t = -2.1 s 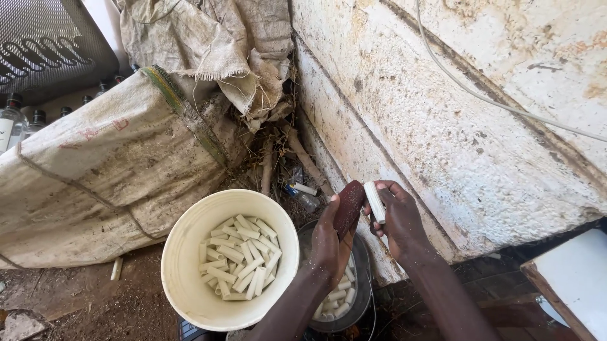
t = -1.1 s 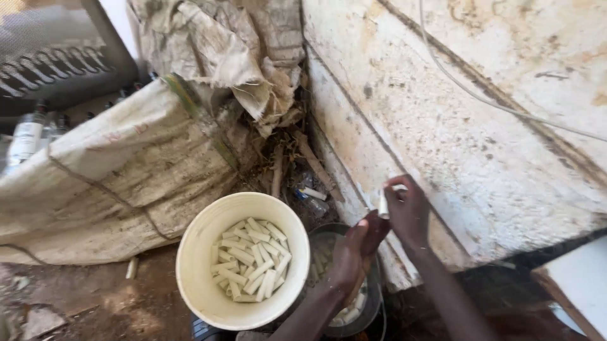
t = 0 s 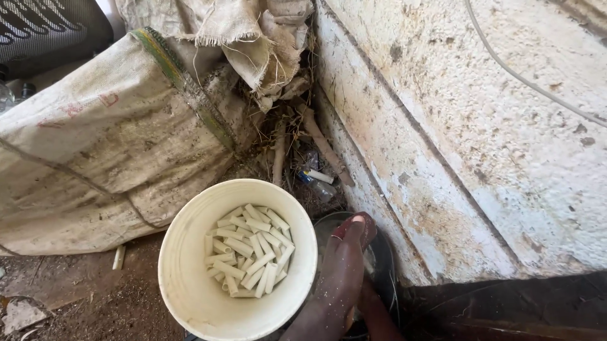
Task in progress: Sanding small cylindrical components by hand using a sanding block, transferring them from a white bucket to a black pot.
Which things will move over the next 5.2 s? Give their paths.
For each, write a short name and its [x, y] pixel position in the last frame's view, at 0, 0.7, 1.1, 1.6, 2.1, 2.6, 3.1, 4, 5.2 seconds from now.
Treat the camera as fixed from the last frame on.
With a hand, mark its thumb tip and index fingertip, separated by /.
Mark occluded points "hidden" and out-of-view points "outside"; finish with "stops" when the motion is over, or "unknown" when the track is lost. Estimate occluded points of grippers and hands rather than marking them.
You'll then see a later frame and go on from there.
dark red sanding pad: [361, 226] [352, 238] [369, 245] [365, 233] [369, 218] [368, 213] [387, 219] [390, 221] [370, 205]
short white tube: hidden [407, 254] [421, 252] [414, 230] [419, 215] [421, 202] [421, 199] [423, 198] [401, 192]
left hand: [355, 217]/[365, 220] [347, 229]/[360, 241] [366, 233]/[373, 235] [381, 218]/[389, 225] [371, 227]/[374, 219] [362, 215]/[361, 208] [387, 219]/[382, 214] [390, 227]/[402, 208] [380, 199]/[388, 183]
right hand: [366, 266]/[359, 264] [400, 222]/[372, 240] [393, 213]/[383, 238] [390, 210]/[380, 228] [406, 189]/[392, 193] [411, 192]/[403, 184] [411, 200]/[408, 198] [404, 201]/[430, 181] [399, 185]/[409, 181]

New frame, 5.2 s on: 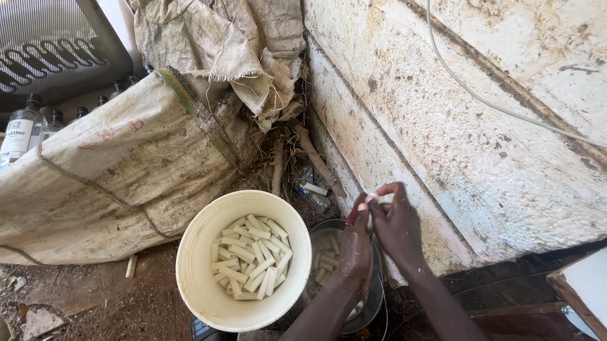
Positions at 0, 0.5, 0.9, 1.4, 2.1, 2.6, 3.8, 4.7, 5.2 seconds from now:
dark red sanding pad: [357, 210] [349, 207] [364, 215] [359, 210] [351, 203] [355, 208] [358, 220] stops
short white tube: [381, 199] [368, 211] [380, 205] [380, 205] [382, 218] [392, 212] [377, 215] [371, 216] [371, 215]
left hand: [364, 204]/[371, 192] [351, 207]/[364, 199] [366, 215]/[374, 201] [345, 205]/[360, 195] [350, 195]/[363, 207] [345, 200]/[357, 193] [348, 207]/[357, 206] [349, 208]/[364, 204] [348, 206]/[364, 201]
right hand: [379, 193]/[388, 190] [368, 197]/[372, 199] [378, 198]/[383, 203] [385, 194]/[383, 194] [357, 222]/[365, 231] [374, 208]/[373, 211] [366, 206]/[370, 198] [358, 206]/[354, 204] [358, 203]/[355, 204]

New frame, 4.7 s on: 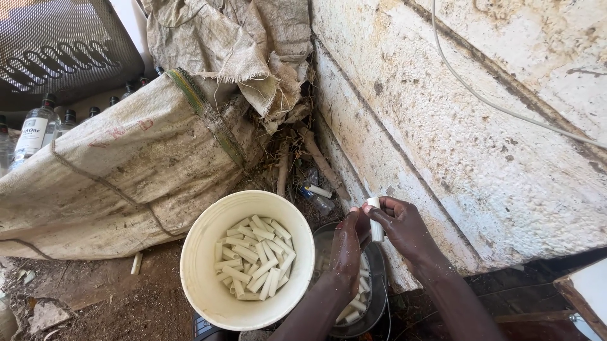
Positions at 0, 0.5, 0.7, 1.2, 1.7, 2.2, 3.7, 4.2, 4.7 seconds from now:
short white tube: [376, 219] [376, 217] [377, 216] [376, 216] [376, 216] [378, 216] [403, 204] stops
left hand: [354, 209]/[369, 207] [353, 208]/[369, 204] [353, 208]/[369, 203] [353, 209]/[369, 204] [354, 211]/[363, 207] [353, 208]/[362, 207] [364, 226]/[362, 226] [369, 228]/[377, 225] [370, 227]/[380, 227]
right hand: [363, 208]/[359, 206] [363, 205]/[360, 206] [364, 205]/[361, 205] [363, 203]/[360, 208] [365, 205]/[360, 205] [367, 204]/[364, 204] [399, 191]/[394, 186] [396, 190]/[387, 188] [395, 190]/[387, 188]

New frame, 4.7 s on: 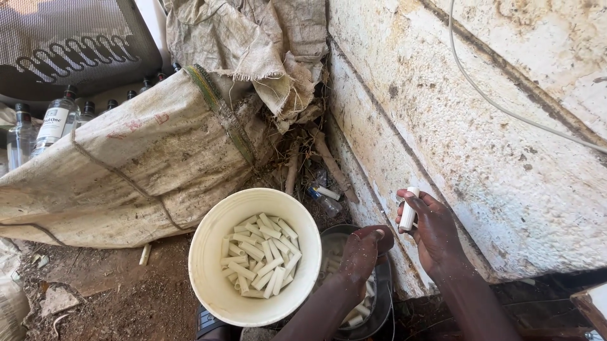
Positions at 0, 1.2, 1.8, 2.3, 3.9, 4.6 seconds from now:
short white tube: [409, 208] [409, 208] [411, 208] [412, 208] hidden [370, 255]
left hand: [378, 231]/[389, 231] [378, 232]/[389, 231] [380, 232]/[388, 231] [380, 233]/[391, 233] [347, 266]/[341, 253] [361, 275]/[369, 265]
right hand: [406, 195]/[398, 192] [406, 194]/[397, 192] [402, 195]/[394, 193] [405, 193]/[401, 187] [356, 243]/[359, 248] [367, 260]/[363, 252]

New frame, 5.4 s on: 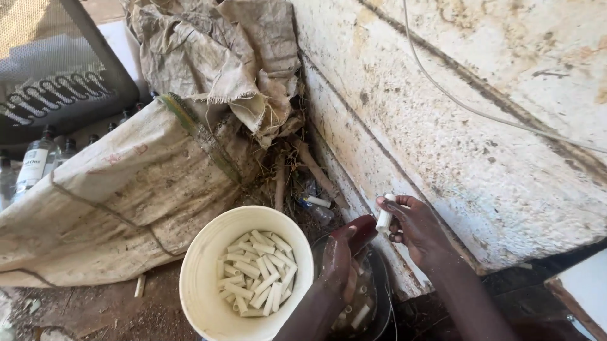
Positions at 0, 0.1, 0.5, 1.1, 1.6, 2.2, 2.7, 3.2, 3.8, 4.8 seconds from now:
dark red sanding pad: [358, 233] [361, 234] [353, 234] [340, 223] [343, 221] [356, 225] [360, 225] [350, 226] stops
short white tube: [386, 213] [385, 214] [383, 219] [366, 214] [368, 215] [378, 222] [383, 216] [374, 214] [369, 220] [381, 215]
left hand: [353, 229]/[350, 228] [355, 230]/[353, 228] [345, 227]/[349, 224] [335, 217]/[342, 214] [334, 215]/[346, 208] [350, 219]/[363, 210] [349, 219]/[365, 214] [340, 216]/[346, 217] [344, 209]/[347, 212] [340, 217]/[350, 214]
right hand: [376, 202]/[384, 204] [377, 200]/[385, 205] [380, 206]/[385, 206] [360, 222]/[371, 209] [358, 217]/[358, 216] [369, 226]/[369, 222] [370, 225]/[371, 221] [356, 220]/[363, 228] [357, 222]/[366, 225] [368, 218]/[374, 215]

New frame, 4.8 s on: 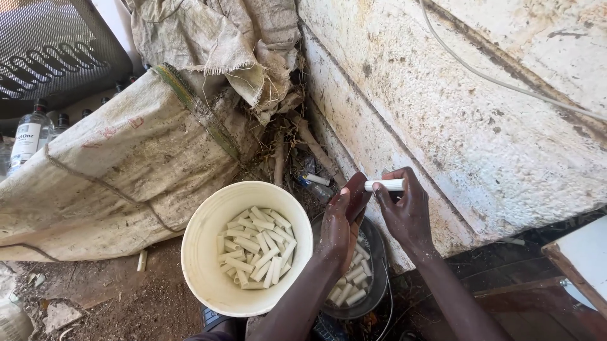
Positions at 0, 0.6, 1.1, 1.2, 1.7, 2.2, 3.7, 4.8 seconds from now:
dark red sanding pad: [355, 195] [352, 191] [353, 194] [353, 193] [351, 191] [351, 191] hidden [359, 239]
short white tube: [384, 186] [362, 207] [403, 177] [396, 182] [393, 179] [380, 183] hidden [385, 232]
left hand: [342, 188]/[352, 186] [342, 188]/[347, 189] [340, 186]/[347, 188] [339, 184]/[344, 187] [336, 184]/[339, 188] [346, 178]/[342, 185] [385, 304]/[371, 292] [355, 242]/[360, 241]
right hand: [371, 189]/[377, 186] [356, 202]/[364, 198] [398, 173]/[405, 172] [399, 175]/[404, 177] [384, 180]/[394, 176] [371, 189]/[381, 171] [373, 262]/[370, 261] [386, 233]/[380, 229]

